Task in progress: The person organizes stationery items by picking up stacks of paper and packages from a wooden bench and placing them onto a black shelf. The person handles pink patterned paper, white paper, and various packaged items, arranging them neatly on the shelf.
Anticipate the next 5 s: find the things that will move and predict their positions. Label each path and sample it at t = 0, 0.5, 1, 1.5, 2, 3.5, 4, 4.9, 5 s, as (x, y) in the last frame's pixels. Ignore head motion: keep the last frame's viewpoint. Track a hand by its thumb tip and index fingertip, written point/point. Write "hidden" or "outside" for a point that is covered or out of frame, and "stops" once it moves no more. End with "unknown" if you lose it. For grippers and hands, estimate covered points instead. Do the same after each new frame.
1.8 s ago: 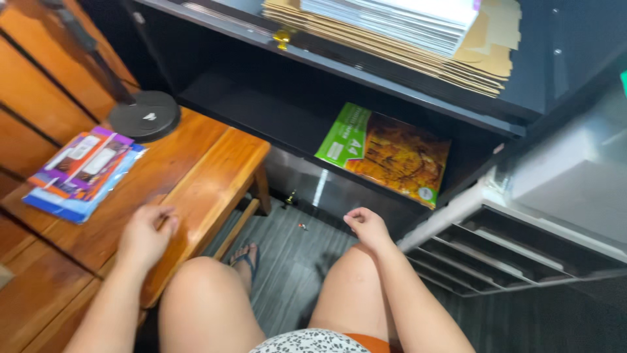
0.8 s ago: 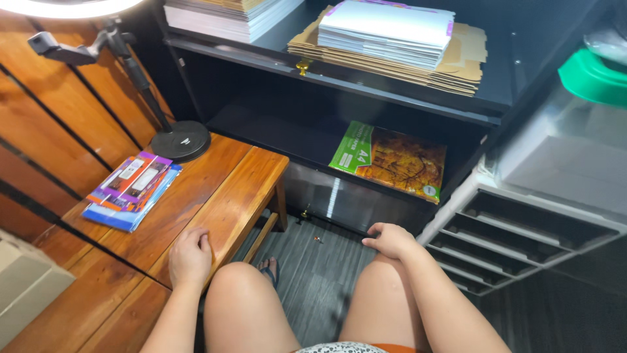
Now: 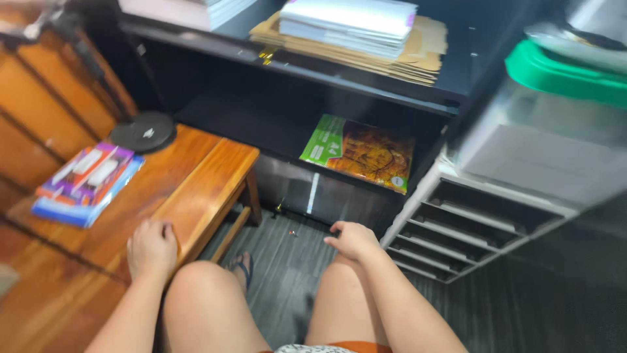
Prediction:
stack of blue and colorful wrappers: (88, 190) (88, 190) (88, 190) (88, 190) (94, 188) (195, 187) (198, 187) (207, 193) (207, 193)
red and black wrapper with purple edges: (94, 168) (94, 168) (94, 168) (94, 168) (93, 168) (197, 167) stops
left hand: (169, 227)/(167, 228) (167, 229)/(167, 227) (130, 235)/(111, 228) (97, 227)/(71, 221) (102, 228)/(73, 220) (163, 221)/(156, 213) (165, 219)/(153, 211) (191, 195)/(176, 189) (192, 195)/(177, 189)
right hand: (327, 240)/(332, 232) (320, 237)/(324, 231) (253, 191)/(254, 187) (161, 171)/(162, 160) (141, 173)/(139, 163) (232, 198)/(231, 191) (235, 192)/(235, 188) (236, 177)/(238, 172) (235, 176)/(236, 173)

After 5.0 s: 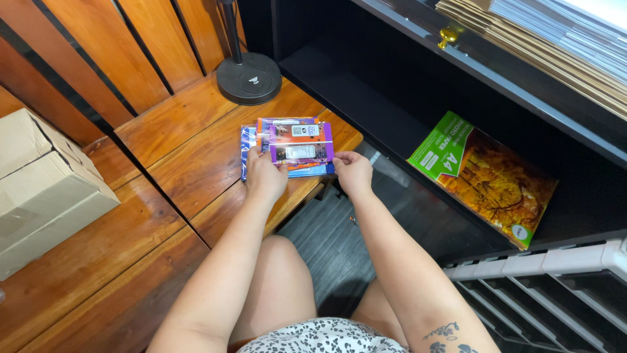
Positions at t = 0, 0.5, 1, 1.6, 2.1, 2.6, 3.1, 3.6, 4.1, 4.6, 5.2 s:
red and black wrapper with purple edges: (301, 141) (302, 143) (312, 128) (487, 1) outside outside (602, 0) stops
left hand: (286, 168)/(272, 156) (288, 167)/(272, 155) (284, 150)/(277, 139) (443, 48)/(438, 3) outside outside outside outside outside (297, 145)/(292, 128) (264, 173)/(260, 161)
right hand: (333, 160)/(335, 155) (335, 160)/(336, 155) (349, 146)/(352, 138) (552, 58)/(577, 23) outside outside outside outside outside (489, 108)/(493, 99) (336, 156)/(335, 145)

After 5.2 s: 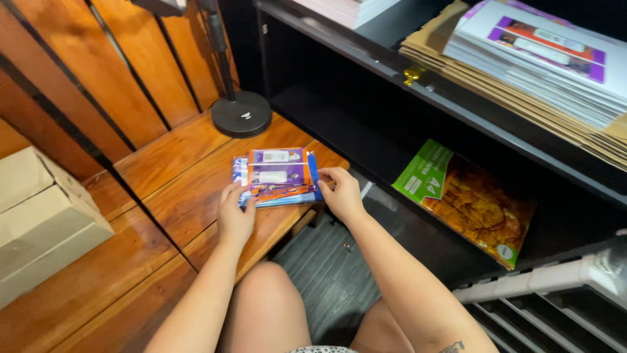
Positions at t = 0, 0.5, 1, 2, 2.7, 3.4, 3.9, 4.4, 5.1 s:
purple wrapper with orange edges: (279, 168) (279, 168) (280, 177) (279, 177) (278, 178) (277, 177) (276, 175) (293, 135) (524, 1)
left hand: (253, 200)/(249, 188) (260, 199)/(256, 185) (262, 200)/(257, 194) (261, 201)/(256, 196) (260, 201)/(254, 190) (255, 197)/(251, 190) (256, 196)/(250, 189) (272, 160)/(259, 147) (450, 36)/(451, 30)
right hand: (320, 181)/(318, 171) (304, 196)/(303, 177) (302, 194)/(306, 189) (303, 195)/(305, 189) (306, 194)/(305, 183) (303, 191)/(302, 186) (303, 190)/(303, 183) (324, 157)/(330, 145) (572, 57)/(580, 50)

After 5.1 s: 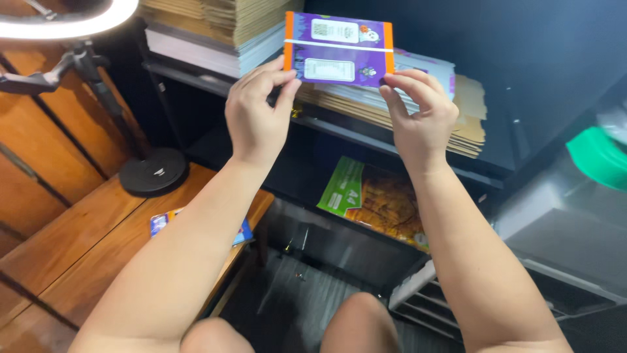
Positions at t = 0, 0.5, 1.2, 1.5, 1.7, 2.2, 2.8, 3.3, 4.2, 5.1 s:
purple wrapper with orange edges: (339, 50) (396, 55) (389, 70) (390, 72) stops
orange-yellow wrapper with purple border: (176, 214) (176, 214) (176, 214) (176, 214) (176, 214) (176, 214) (176, 214) (176, 214) (182, 230) (180, 230)
left hand: (294, 81)/(293, 77) (359, 59)/(359, 55) (357, 70)/(357, 70) (358, 72)/(355, 75) (356, 70)/(354, 69) (277, 133)/(277, 126) (170, 248)/(167, 243) (183, 256)/(167, 245) (185, 258)/(171, 253) (183, 257)/(172, 253)
right hand: (383, 85)/(386, 80) (429, 78)/(428, 77) (421, 87)/(422, 88) (420, 88)/(420, 90) (421, 88)/(421, 90) (376, 115)/(378, 117) (256, 209)/(254, 204) (233, 238)/(231, 222) (232, 239)/(233, 227) (233, 240)/(233, 229)

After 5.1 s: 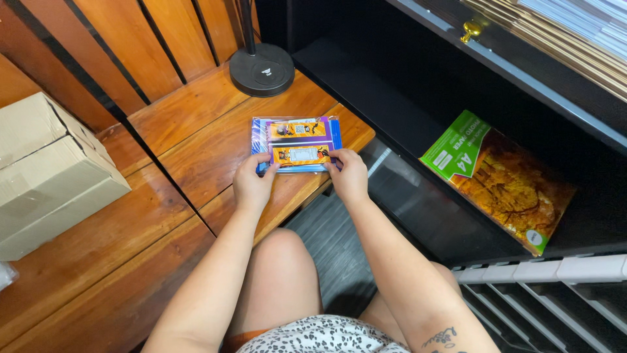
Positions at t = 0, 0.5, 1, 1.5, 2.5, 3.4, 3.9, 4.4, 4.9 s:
orange-yellow wrapper with purple border: (299, 141) (300, 141) (301, 141) (302, 142) (371, 55) outside outside outside outside
left hand: (278, 166)/(269, 159) (274, 165)/(269, 159) (275, 166)/(269, 156) (277, 168)/(271, 158) (313, 98)/(297, 81) outside outside outside outside
right hand: (326, 165)/(329, 154) (326, 165)/(330, 154) (327, 164)/(330, 154) (329, 164)/(332, 152) (397, 96)/(407, 79) outside outside outside outside

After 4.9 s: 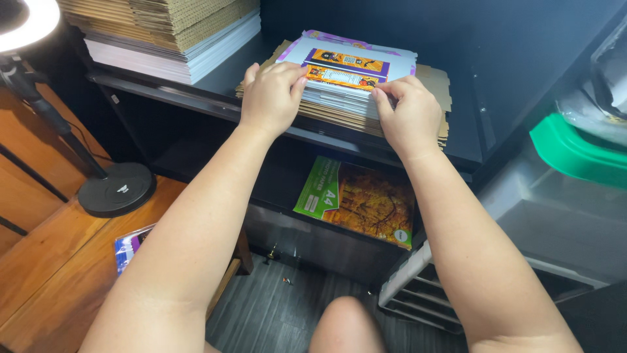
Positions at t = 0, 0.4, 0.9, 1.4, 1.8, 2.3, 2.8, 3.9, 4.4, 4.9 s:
red and black wrapper with purple edges: (140, 237) (140, 237) (140, 237) (140, 237) (140, 237) (131, 250) (129, 250) stops
left hand: (302, 77)/(307, 71) (302, 85)/(295, 61) (180, 209)/(180, 194) (139, 276)/(134, 266) (147, 277)/(135, 268) stops
right hand: (375, 90)/(376, 91) (379, 89)/(379, 84) (318, 127)/(315, 123) (224, 214)/(217, 209) (207, 248)/(203, 231) (203, 251)/(204, 233) stops

